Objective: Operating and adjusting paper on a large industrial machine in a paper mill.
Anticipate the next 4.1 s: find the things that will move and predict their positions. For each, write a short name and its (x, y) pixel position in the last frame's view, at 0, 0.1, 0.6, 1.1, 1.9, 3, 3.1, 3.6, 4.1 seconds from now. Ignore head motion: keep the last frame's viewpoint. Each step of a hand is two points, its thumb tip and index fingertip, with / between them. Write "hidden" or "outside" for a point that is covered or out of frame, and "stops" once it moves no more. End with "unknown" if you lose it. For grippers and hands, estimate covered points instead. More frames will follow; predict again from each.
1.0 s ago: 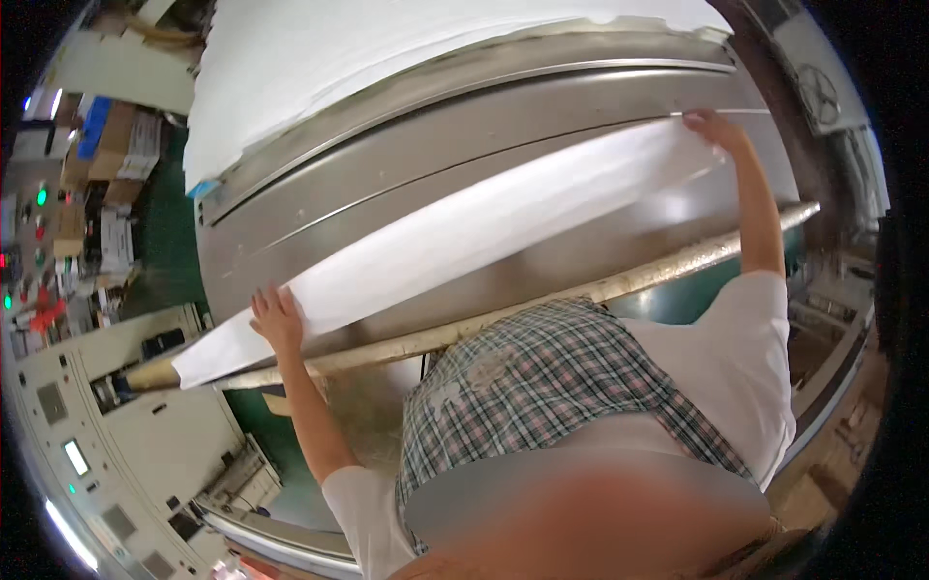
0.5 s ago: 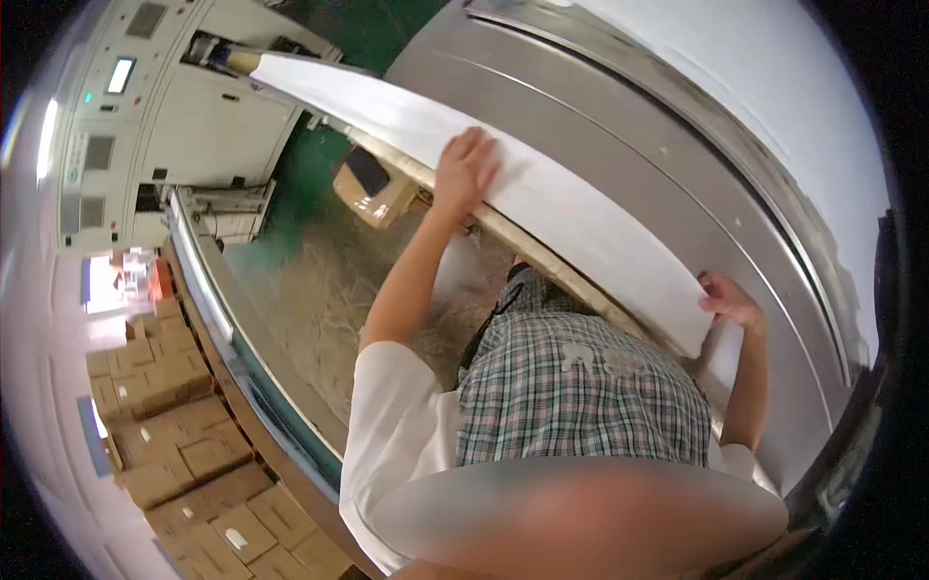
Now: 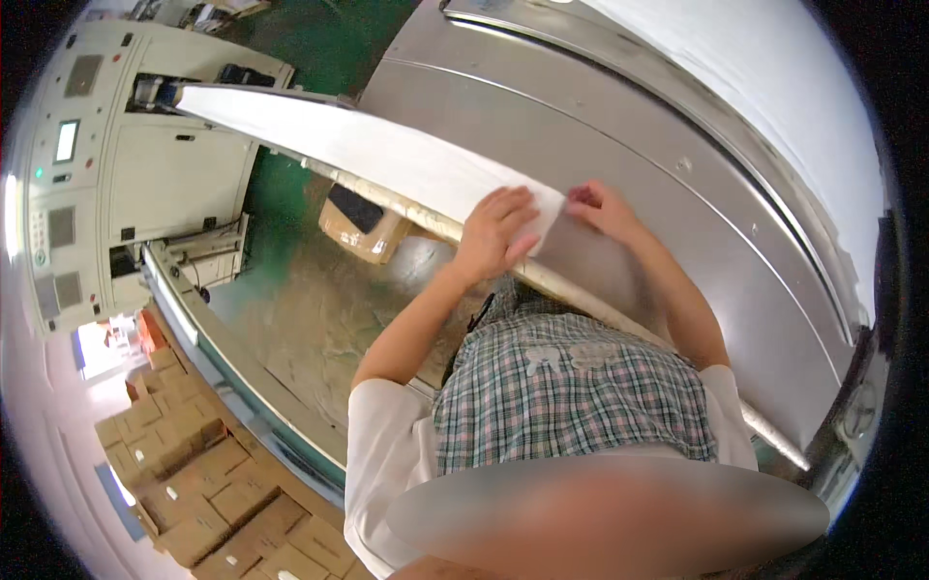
long white folded paper stack: (385, 149) (342, 139) (190, 51) (190, 51) (190, 51) (190, 51) (190, 51) hidden hidden
long white folded paper stack: hidden hidden hidden hidden (638, 36) (651, 58) (668, 68) (704, 94) (771, 162)
left hand: (534, 235)/(534, 212) (515, 222)/(518, 204) outside outside outside (565, 33)/(576, 1) (568, 34)/outside (535, 29)/outside (506, 14)/outside
right hand: (574, 204)/(572, 197) (602, 162)/(608, 161) (667, 153)/(672, 157) (670, 163)/(675, 166) (671, 163)/(675, 167) outside (604, 11)/(616, 15) (784, 161)/(796, 149) (850, 292)/(860, 270)

